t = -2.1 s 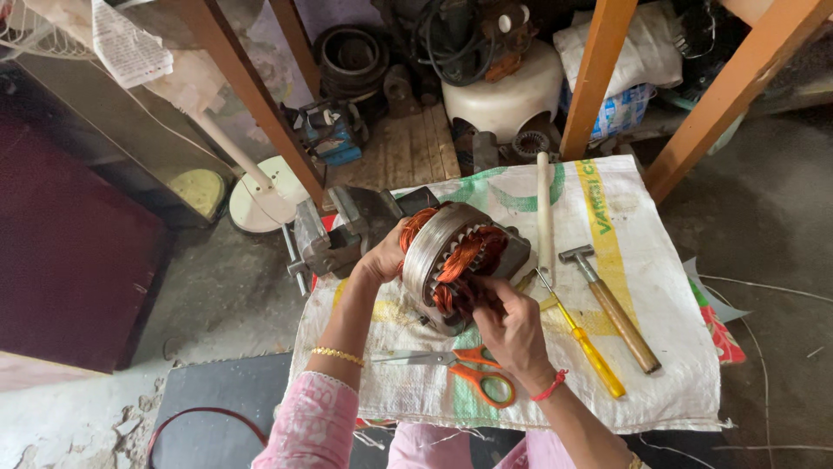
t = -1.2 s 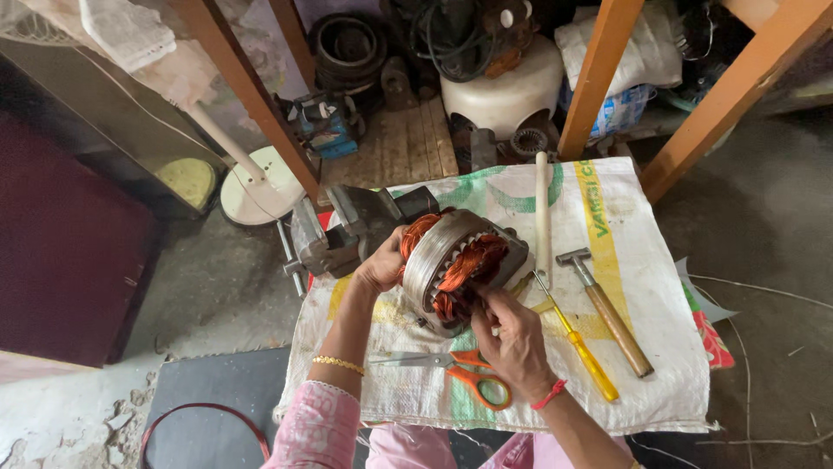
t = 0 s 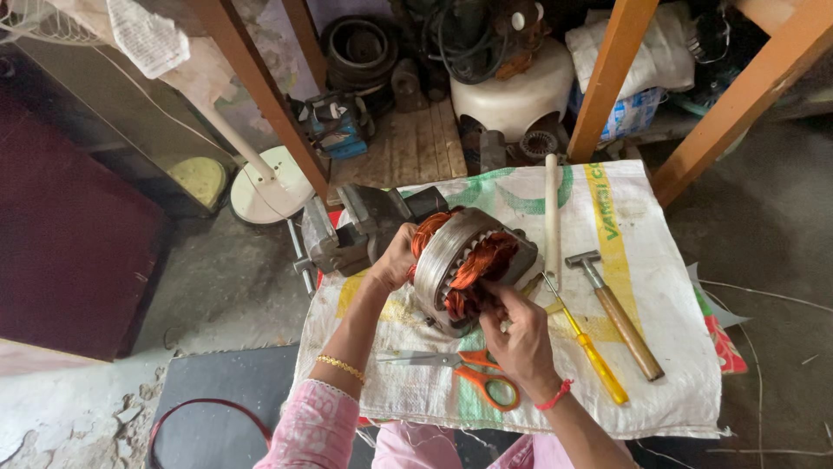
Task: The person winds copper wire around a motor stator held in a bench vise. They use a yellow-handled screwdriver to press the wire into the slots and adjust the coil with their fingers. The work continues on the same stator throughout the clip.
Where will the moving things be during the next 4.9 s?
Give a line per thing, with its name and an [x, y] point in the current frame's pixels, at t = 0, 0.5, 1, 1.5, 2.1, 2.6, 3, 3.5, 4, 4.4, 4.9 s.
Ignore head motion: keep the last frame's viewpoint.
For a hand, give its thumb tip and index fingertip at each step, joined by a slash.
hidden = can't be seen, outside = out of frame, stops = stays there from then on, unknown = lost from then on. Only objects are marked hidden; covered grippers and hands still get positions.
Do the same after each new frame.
left hand: [449, 258]/[439, 258] [438, 268]/[446, 229] [437, 251]/[437, 249] [434, 257]/[440, 248] [430, 251]/[434, 242] [439, 252]/[441, 242] [432, 255]/[433, 242] [433, 251]/[435, 242] [436, 251]/[437, 243] stops
right hand: [487, 308]/[480, 287] [480, 312]/[485, 301] [486, 309]/[480, 286] [489, 300]/[475, 277] [492, 302]/[477, 273] [504, 310]/[501, 285] [572, 311]/[570, 289] [551, 302]/[543, 293] [481, 281]/[475, 276] [478, 288]/[477, 277] [478, 293]/[481, 294]

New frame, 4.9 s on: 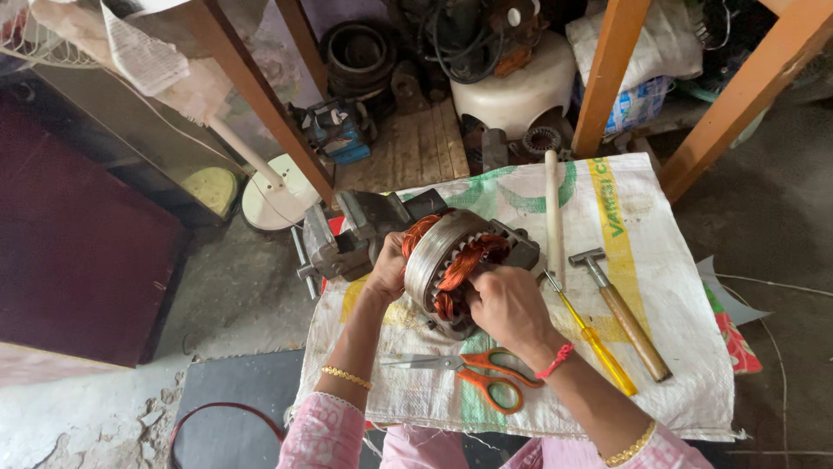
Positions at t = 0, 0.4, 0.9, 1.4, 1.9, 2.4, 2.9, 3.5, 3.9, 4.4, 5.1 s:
left hand: [435, 258]/[437, 247] [431, 253]/[435, 248] [432, 256]/[435, 254] [432, 260]/[435, 258] [426, 249]/[420, 243] [430, 256]/[434, 256] [427, 256]/[429, 257] [432, 249]/[424, 238] [431, 250]/[435, 240] [435, 258]/[440, 251] [434, 243]/[426, 239]
right hand: [474, 293]/[477, 295] [484, 301]/[490, 299] [486, 274]/[487, 272] [478, 291]/[470, 280] [490, 291]/[484, 290] [481, 281]/[481, 279] [486, 288]/[485, 286] [487, 300]/[481, 294] [482, 291]/[482, 293] [475, 298]/[474, 290] [489, 303]/[486, 299]

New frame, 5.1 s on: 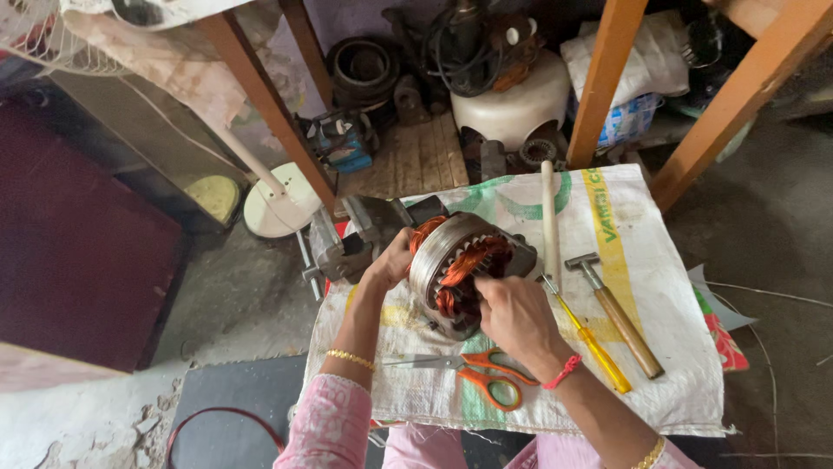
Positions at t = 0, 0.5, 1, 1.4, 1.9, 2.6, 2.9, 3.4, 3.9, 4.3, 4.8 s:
left hand: [434, 245]/[427, 241] [432, 255]/[432, 255] [435, 253]/[434, 257] [429, 252]/[430, 254] [428, 258]/[431, 257] [432, 262]/[435, 255] [426, 256]/[419, 247] [429, 252]/[425, 248] [434, 259]/[433, 263] [435, 259]/[434, 256] [433, 260]/[437, 247]
right hand: [488, 300]/[485, 296] [480, 280]/[483, 279] [489, 292]/[486, 296] [499, 300]/[492, 291] [492, 285]/[490, 281] [485, 296]/[489, 300] [489, 296]/[487, 297] [494, 301]/[492, 295] [487, 274]/[491, 277] [477, 310]/[475, 307] [478, 302]/[476, 302]

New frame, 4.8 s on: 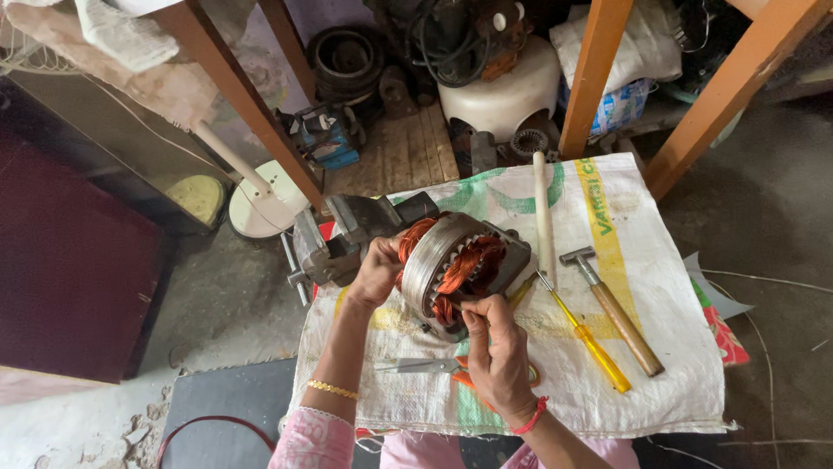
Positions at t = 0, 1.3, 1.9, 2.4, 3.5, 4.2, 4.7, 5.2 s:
left hand: [423, 264]/[427, 251] [378, 272]/[413, 256] [383, 265]/[398, 247] [386, 264]/[392, 243] [385, 266]/[402, 238] [388, 263]/[402, 239] [387, 265]/[401, 240] [389, 267]/[408, 242]
right hand: [470, 312]/[468, 311] [478, 282]/[482, 293] [472, 289]/[473, 293] [471, 293]/[468, 294] [487, 308]/[476, 303] [476, 284]/[474, 289] [477, 293]/[477, 294] [488, 308]/[477, 299]

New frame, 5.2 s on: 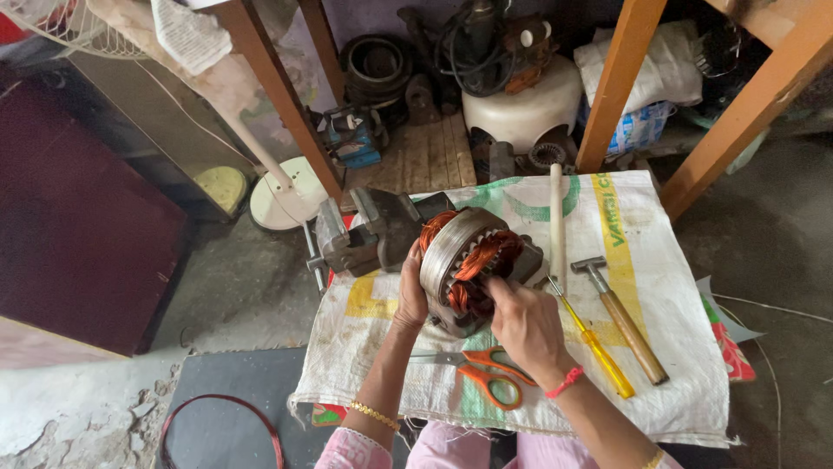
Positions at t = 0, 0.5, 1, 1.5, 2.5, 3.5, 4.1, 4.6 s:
right hand: [502, 297]/[492, 288] [495, 279]/[486, 277] [480, 288]/[488, 299] [501, 293]/[499, 297] [494, 283]/[498, 286] [513, 300]/[502, 287] [518, 293]/[508, 286] [487, 291]/[493, 293]

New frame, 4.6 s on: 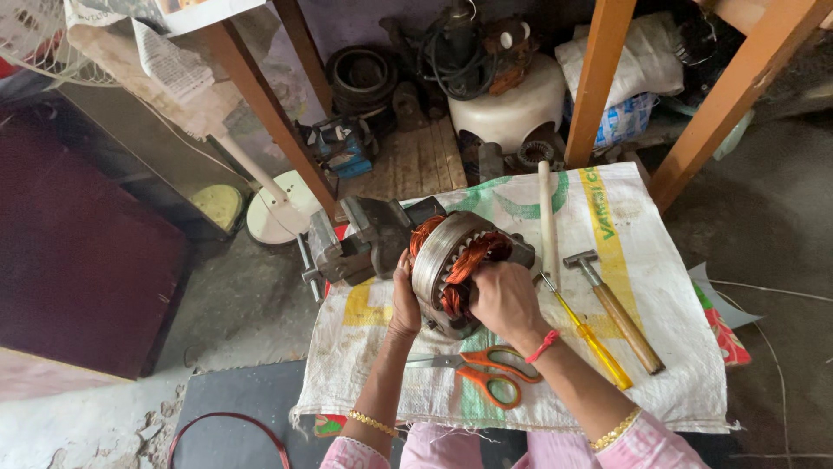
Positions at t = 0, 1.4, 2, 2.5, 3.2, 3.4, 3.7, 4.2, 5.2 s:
left hand: [396, 264]/[411, 246] [397, 262]/[407, 246] [400, 261]/[412, 245] [397, 257]/[409, 240] [398, 258]/[413, 241] [399, 257]/[411, 240] [400, 256]/[417, 238] [405, 257]/[427, 244] [436, 255]/[430, 262]
right hand: [479, 293]/[484, 295] [490, 285]/[490, 285] [486, 288]/[489, 289] [492, 296]/[492, 306] [488, 292]/[490, 290] [491, 293]/[486, 292] [497, 296]/[489, 295] [537, 316]/[536, 306] [486, 311]/[473, 288]

